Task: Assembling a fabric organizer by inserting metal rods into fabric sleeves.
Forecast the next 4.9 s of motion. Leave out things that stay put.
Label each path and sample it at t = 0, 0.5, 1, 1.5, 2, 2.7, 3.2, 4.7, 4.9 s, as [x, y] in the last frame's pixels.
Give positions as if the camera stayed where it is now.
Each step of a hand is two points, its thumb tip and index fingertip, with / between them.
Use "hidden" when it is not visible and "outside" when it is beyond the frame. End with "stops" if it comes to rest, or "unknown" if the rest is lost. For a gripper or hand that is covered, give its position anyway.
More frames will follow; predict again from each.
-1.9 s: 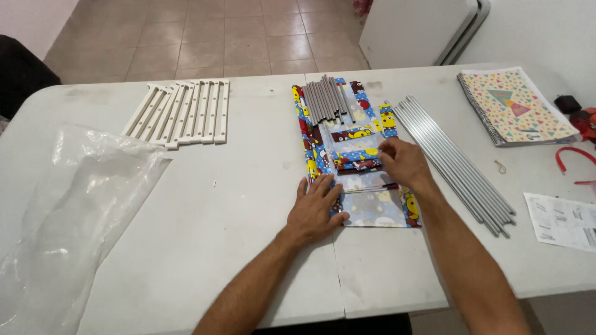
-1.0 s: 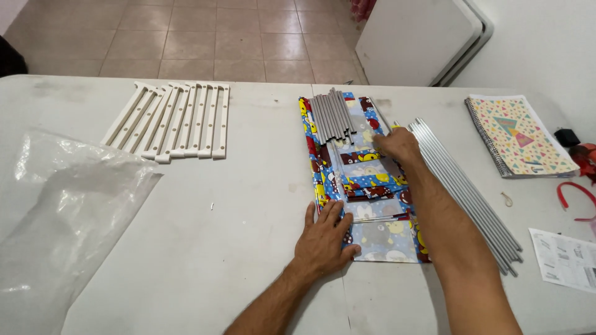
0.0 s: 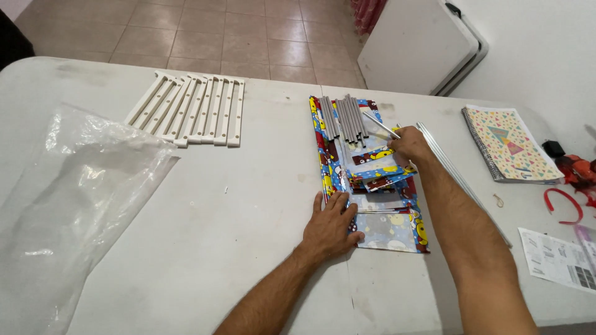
cartoon-print fabric panel: [371, 145] [386, 125] [415, 165] [328, 196] [316, 199] [319, 213] [335, 231] stops
short metal rod: [381, 126] [388, 97] [486, 124] [387, 201] [368, 197] [368, 206] [377, 217] [384, 233] [410, 224]
left hand: [367, 231]/[358, 208] [366, 231]/[356, 208] [368, 229]/[362, 219] [328, 202]/[305, 169] [308, 193]/[298, 176] [312, 198]/[308, 181] [331, 215]/[332, 198] [335, 211]/[335, 207] [334, 212]/[336, 207]
right hand: [386, 144]/[389, 142] [411, 112]/[406, 105] [470, 139]/[470, 132] [361, 203]/[357, 194] [386, 209]/[366, 211] [376, 208]/[370, 201] [365, 224]/[372, 202] [382, 226]/[380, 221] [386, 221]/[385, 212]

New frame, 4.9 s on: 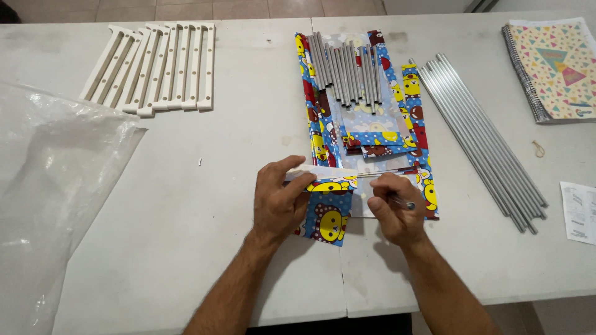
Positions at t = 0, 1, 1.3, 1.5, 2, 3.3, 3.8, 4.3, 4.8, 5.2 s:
cartoon-print fabric panel: [327, 203] [326, 213] [327, 214] [327, 213] [327, 212] [329, 218] [328, 226] [326, 227] [314, 243] [309, 249]
short metal rod: [400, 200] [347, 197] [348, 198] [347, 197] [347, 197] [356, 194] [361, 184] [296, 182] [325, 294] [315, 297]
left hand: [313, 186]/[315, 181] [311, 183]/[316, 175] [312, 183]/[319, 176] [310, 183]/[315, 176] [313, 184]/[316, 176] [331, 199]/[331, 193] [326, 194]/[324, 190] [318, 183]/[309, 182] [339, 307]/[343, 305] [312, 216]/[309, 199]
right hand: [371, 197]/[371, 186] [346, 202]/[344, 191] [347, 203]/[343, 193] [347, 204]/[342, 193] [347, 200]/[343, 192] [358, 194]/[349, 194] [403, 178]/[404, 158] [371, 159]/[372, 146] [374, 117]/[376, 118] [370, 125]/[373, 121]

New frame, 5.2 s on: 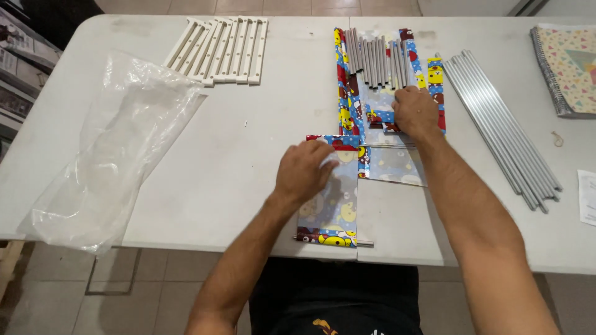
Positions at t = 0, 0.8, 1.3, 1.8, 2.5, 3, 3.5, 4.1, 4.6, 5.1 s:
short metal rod: [402, 67] [399, 123] [379, 136] [379, 137] [383, 136] [376, 139] [373, 138] [370, 138] [362, 143] [311, 150]
left hand: [336, 168]/[334, 153] [319, 137]/[326, 137] [321, 136]/[327, 139] [322, 136]/[328, 140] [324, 137]/[330, 139] [338, 145]/[336, 142] [334, 141]/[335, 137] [336, 141]/[333, 136] [339, 145]/[335, 142] [343, 147]/[341, 143]
right hand: [394, 104]/[396, 102] [431, 116]/[424, 113] [409, 125]/[407, 124] [409, 124]/[407, 123] [413, 124]/[412, 123] [407, 126]/[408, 124] [404, 128]/[406, 126] [392, 132]/[397, 127] [381, 133]/[380, 137] [345, 152]/[352, 126]

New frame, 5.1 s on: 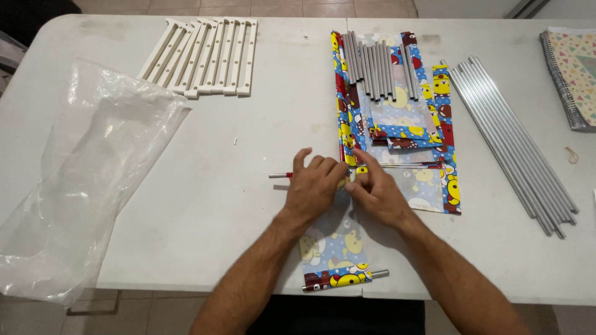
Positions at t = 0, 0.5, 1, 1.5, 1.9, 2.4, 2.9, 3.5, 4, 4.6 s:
cartoon-print fabric panel: [333, 234] [308, 216] [231, 199] [195, 200] [195, 200] [195, 197] [189, 195] stops
short metal rod: [345, 280] [316, 268] [242, 250] [198, 251] [198, 251] [202, 246] [187, 246] stops
short metal rod: [309, 174] [288, 159] [217, 149] [191, 147] [191, 147] [185, 146] [192, 140] stops
clear plastic bag: [86, 177] [86, 177] [86, 177] [64, 174] [35, 169] [42, 169] stops
short metal rod: hidden hidden hidden hidden hidden hidden hidden hidden [406, 63] [453, 116]
short metal rod: hidden hidden hidden hidden hidden hidden hidden hidden [412, 63] [458, 115]
left hand: [345, 174]/[343, 169] [312, 170]/[309, 147] [257, 216]/[246, 181] [139, 188]/[110, 176] [116, 159]/[83, 146] [184, 165]/[139, 143] [199, 182]/[173, 157] [337, 182]/[325, 139] [416, 95]/[409, 92] [431, 149]/[437, 119]
right hand: [348, 182]/[355, 150] [363, 174]/[367, 158] [360, 186]/[360, 168] [358, 184]/[361, 168] [360, 186]/[362, 168] [361, 186]/[361, 169] [361, 186]/[363, 169] [374, 170]/[374, 163] [409, 153]/[407, 153] [456, 131]/[450, 126]

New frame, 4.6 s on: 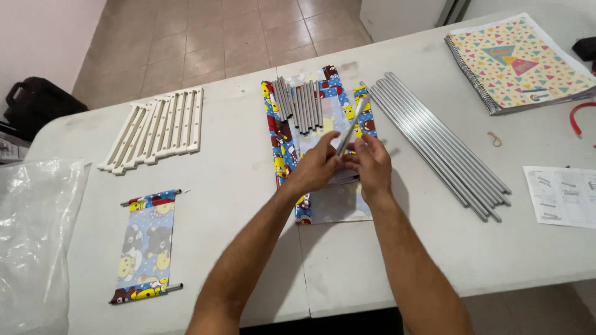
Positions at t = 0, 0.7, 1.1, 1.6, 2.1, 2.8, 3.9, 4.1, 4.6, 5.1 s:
cartoon-print fabric panel: [324, 126] [334, 139] [321, 134] [273, 217] [288, 227] [288, 230] [288, 240] [288, 241] [294, 238] [282, 231]
short metal rod: [350, 128] [390, 149] [390, 134] [305, 172] [292, 187] [288, 191] [291, 198] [291, 198] [287, 201] [248, 205]
short metal rod: [354, 127] [395, 147] [395, 134] [315, 169] [303, 187] [297, 192] [292, 203] [293, 201] [292, 203] [284, 204]
left hand: [339, 161]/[341, 134] [317, 143]/[320, 142] [284, 147]/[297, 144] [227, 183]/[256, 191] [248, 202]/[263, 192] [254, 203]/[265, 194] [271, 202]/[277, 203] [275, 203]/[273, 203] [283, 206]/[281, 201] [271, 192]/[271, 191]
right hand: [358, 140]/[363, 136] [390, 137]/[385, 134] [386, 133]/[379, 141] [308, 178]/[306, 174] [294, 190]/[294, 190] [292, 190]/[289, 190] [296, 193]/[290, 191] [299, 193]/[290, 190] [296, 195]/[287, 191] [279, 204]/[274, 191]

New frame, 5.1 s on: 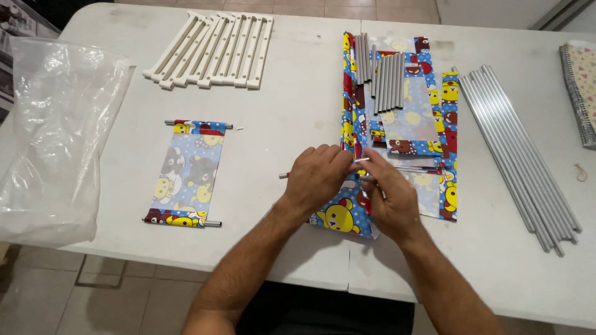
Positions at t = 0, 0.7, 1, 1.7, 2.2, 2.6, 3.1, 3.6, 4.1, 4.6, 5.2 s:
cartoon-print fabric panel: [342, 205] [328, 229] [341, 201] [339, 212] [337, 214] stops
short metal rod: [321, 168] [308, 267] [325, 248] stops
short metal rod: [371, 180] [361, 196] [400, 163] [389, 160] [388, 163] [387, 163] [385, 164] [386, 164] [386, 163] [382, 162] [374, 167]
left hand: [356, 163]/[351, 161] [330, 286]/[336, 283] [351, 262]/[355, 253] [339, 154]/[349, 156] [344, 158]/[356, 158] [342, 159]/[356, 159] [344, 160]/[357, 161] [343, 161]/[358, 161] [341, 160]/[359, 156] [344, 162]/[357, 157] [353, 167]/[355, 164]
right hand: [366, 178]/[361, 162] [366, 215]/[368, 209] [380, 165]/[395, 159] [391, 166]/[386, 160] [393, 163]/[389, 158] [393, 163]/[389, 158] [393, 163]/[389, 159] [393, 165]/[391, 159] [395, 161]/[391, 157] [394, 161]/[389, 159] [379, 170]/[386, 156]

